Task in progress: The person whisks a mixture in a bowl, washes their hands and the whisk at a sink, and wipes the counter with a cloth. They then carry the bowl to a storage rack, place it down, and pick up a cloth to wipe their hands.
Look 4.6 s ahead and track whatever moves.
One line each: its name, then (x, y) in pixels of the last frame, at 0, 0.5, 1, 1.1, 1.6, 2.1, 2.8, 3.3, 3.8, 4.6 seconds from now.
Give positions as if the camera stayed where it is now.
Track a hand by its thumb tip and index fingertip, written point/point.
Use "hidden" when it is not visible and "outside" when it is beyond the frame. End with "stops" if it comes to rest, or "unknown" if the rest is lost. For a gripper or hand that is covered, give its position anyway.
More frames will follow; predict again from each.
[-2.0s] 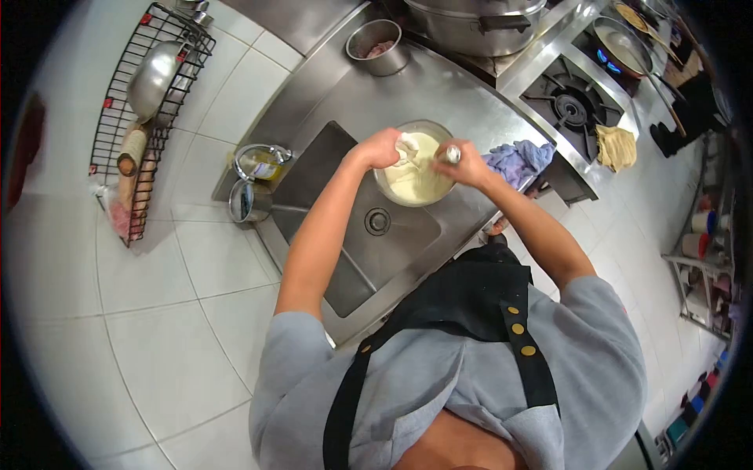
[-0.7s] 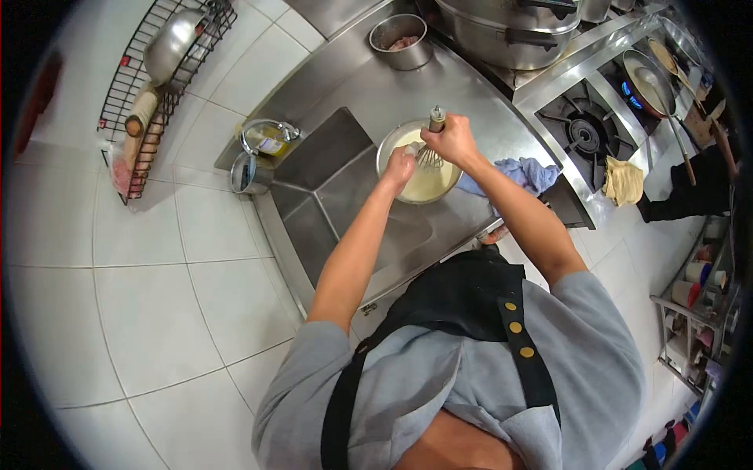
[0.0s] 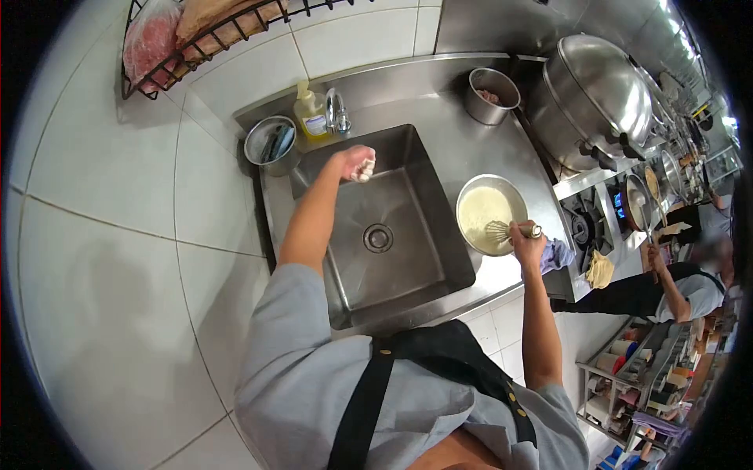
metal whisk: (511, 230) (512, 231) (509, 237) (512, 241) (506, 242) (496, 227) stops
left hand: (375, 160)/(363, 161) (353, 125)/(342, 131) (360, 182)/(357, 186) (361, 174)/(359, 177) (366, 185)/(361, 188) (335, 166)/(352, 166) (362, 168)/(365, 170) (358, 148)/(356, 153) (357, 157)/(364, 152) (362, 182)/(359, 185)
right hand: (513, 225)/(517, 230) (514, 222)/(516, 228) (512, 232)/(519, 230) (515, 237)/(523, 233) (512, 256)/(520, 254) (349, 166)/(348, 162) (377, 238)/(377, 234) (419, 263)/(419, 261) (355, 161)/(362, 164) (354, 179)/(355, 178)

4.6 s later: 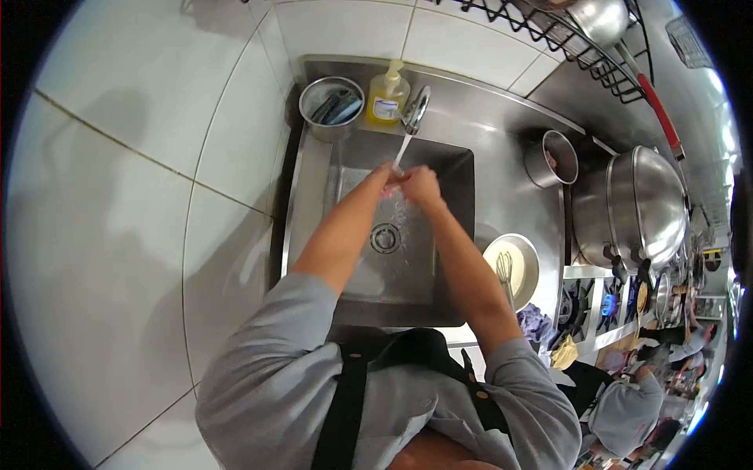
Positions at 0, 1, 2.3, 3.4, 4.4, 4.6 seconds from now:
metal whisk: (506, 280) (506, 280) (506, 280) (511, 289) (430, 266) (380, 207)
left hand: (402, 184)/(397, 186) (411, 213)/(404, 205) (479, 280)/(480, 279) (422, 175)/(435, 152) (437, 245)/(437, 246) (409, 187)/(405, 187)
right hand: (402, 184)/(403, 182) (395, 213)/(395, 199) (503, 327)/(519, 324) (525, 289)/(530, 289) (441, 311)/(445, 295) (429, 326)/(432, 310)

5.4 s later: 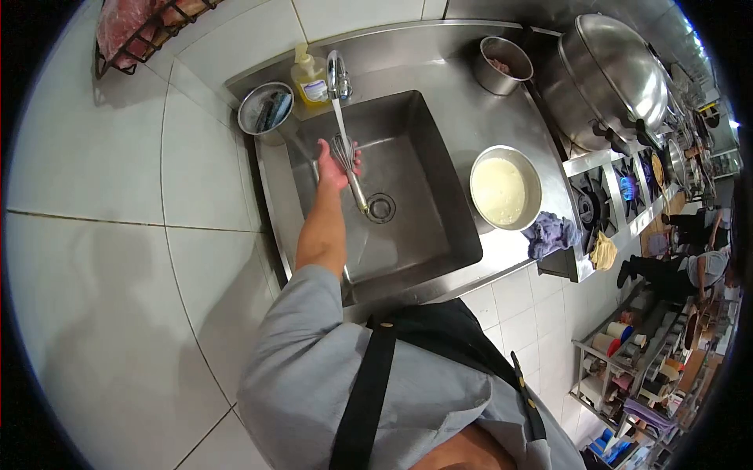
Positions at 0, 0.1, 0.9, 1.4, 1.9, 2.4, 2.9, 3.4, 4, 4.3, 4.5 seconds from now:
metal whisk: (351, 173) (356, 164) (359, 170) (363, 189) (339, 178) (342, 181) (353, 173) (344, 165) (375, 190) (379, 225) (382, 250)
left hand: (325, 141)/(352, 141) (338, 132)/(353, 135) (352, 129)/(367, 138) (344, 144)/(364, 149) (316, 135)/(331, 134) (332, 139)/(342, 140) (338, 133)/(352, 140) (325, 126)/(342, 136) (391, 207)/(389, 210) (379, 247)/(377, 240) (395, 271)/(395, 270)
right hand: (498, 381)/(499, 379) (495, 378)/(497, 375) (524, 341)/(525, 334) (377, 178)/(378, 168) (321, 139)/(333, 140) (339, 144)/(343, 145) (343, 106)/(332, 88) (344, 91)/(339, 83) (401, 244)/(396, 216) (235, 151)/(217, 95) unknown

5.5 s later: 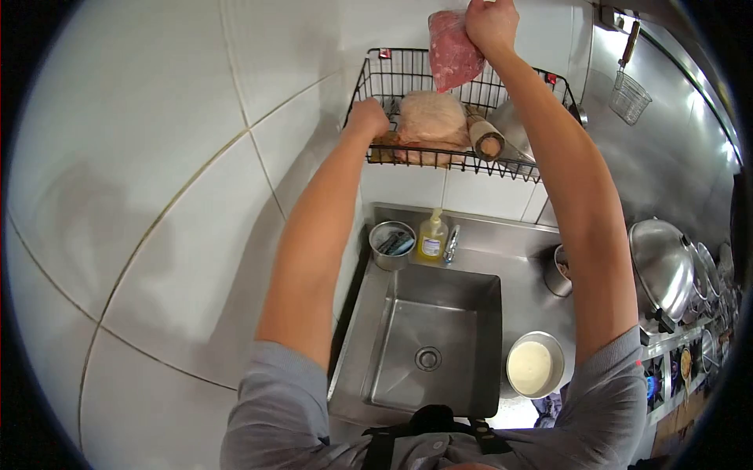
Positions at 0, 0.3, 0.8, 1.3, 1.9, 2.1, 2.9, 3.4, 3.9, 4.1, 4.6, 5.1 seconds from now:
metal bowl of pale batter: (534, 364) (534, 364) (534, 364) (538, 364) (493, 365) (478, 366) (516, 342) (541, 330) stops
blue-purple cloth: (548, 408) (548, 408) (548, 408) (566, 404) (531, 280) (467, 267) (548, 328) (565, 405) (355, 385) (375, 270) (444, 329) (476, 258)
plastic bag of pink meat: (454, 49) (411, 75) (381, 108) stops
left hand: (379, 117)/(369, 114) (363, 85)/(353, 67) (431, 310)/(429, 308) (512, 373)/(511, 374) (464, 392)/(462, 387) (452, 399)/(450, 393) (493, 357)/(493, 352) (525, 340)/(521, 343) (362, 353)/(363, 349) (345, 368)/(350, 367) (454, 318)/(458, 314) (472, 274)/(469, 270)
right hand: outside (422, 28)/(436, 21) (454, 398)/(454, 394) (557, 401)/(568, 404) (516, 282)/(525, 269) (471, 271)/(469, 267) (534, 350)/(539, 337) (556, 422)/(553, 413) (358, 372)/(350, 360) (382, 289)/(383, 283) (455, 316)/(455, 315) outside

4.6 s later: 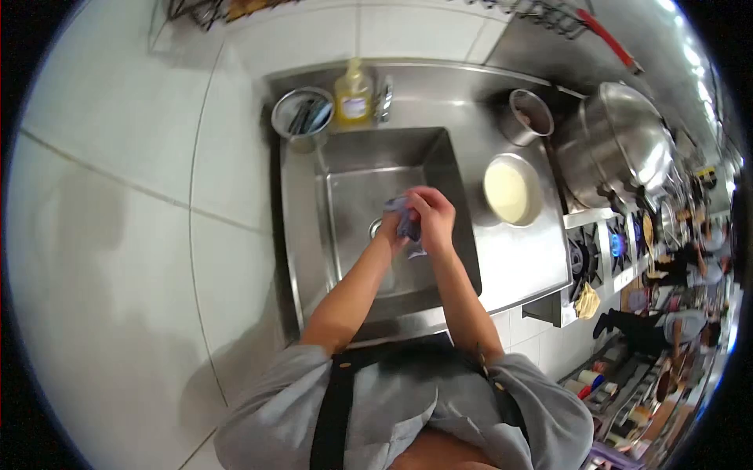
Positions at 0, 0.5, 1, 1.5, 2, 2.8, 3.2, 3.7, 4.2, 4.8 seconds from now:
blue-purple cloth: (405, 220) (413, 110) (506, 317) (487, 292) (515, 278) (440, 188) (417, 189) (295, 185) (476, 331) (560, 250)
left hand: (411, 198)/(414, 192) (412, 129)/(406, 125) (492, 289)/(500, 293) (509, 269)/(501, 263) (525, 271)/(529, 262) (464, 136)/(447, 147) (432, 148)/(427, 152) (305, 213)/(307, 194) (465, 328)/(464, 323) (502, 214)/(502, 212)
right hand: (416, 202)/(415, 200) (517, 390)/(519, 387) (498, 261)/(476, 243) (508, 275)/(494, 273) (540, 280)/(523, 265) (459, 158)/(438, 179) (430, 180)/(428, 178) (470, 236)/(470, 210) (464, 316)/(457, 298) (551, 252)/(564, 245)

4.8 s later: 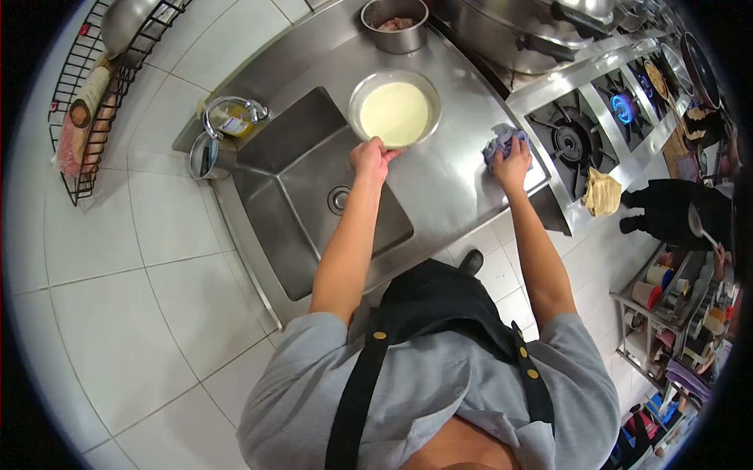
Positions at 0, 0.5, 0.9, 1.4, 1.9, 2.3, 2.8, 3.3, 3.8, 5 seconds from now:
metal bowl of pale batter: (394, 109) (326, 157) (344, 192) (551, 287) (615, 372) (636, 380) (663, 364) (675, 344) (682, 305) (690, 267)
blue-purple cloth: (505, 145) (370, 102) (502, 146) (594, 295) (586, 382) (620, 409) (674, 369) (663, 369) (670, 396) hidden
left hand: (383, 141)/(385, 139) (302, 196)/(306, 191) (311, 235)/(313, 222) (526, 318)/(530, 306) (612, 370)/(612, 367) (639, 369)/(636, 370) (669, 353)/(666, 355) (675, 344)/(673, 342) (679, 307)/(678, 307) (687, 267)/(686, 266)
right hand: (498, 150)/(515, 135) (388, 125)/(374, 122) (498, 168)/(498, 153) (595, 301)/(591, 283) (600, 385)/(610, 367) (621, 406)/(625, 399) (672, 372)/(670, 369) (663, 373)/(660, 374) (672, 397)/(671, 397) (643, 392)/(642, 395)

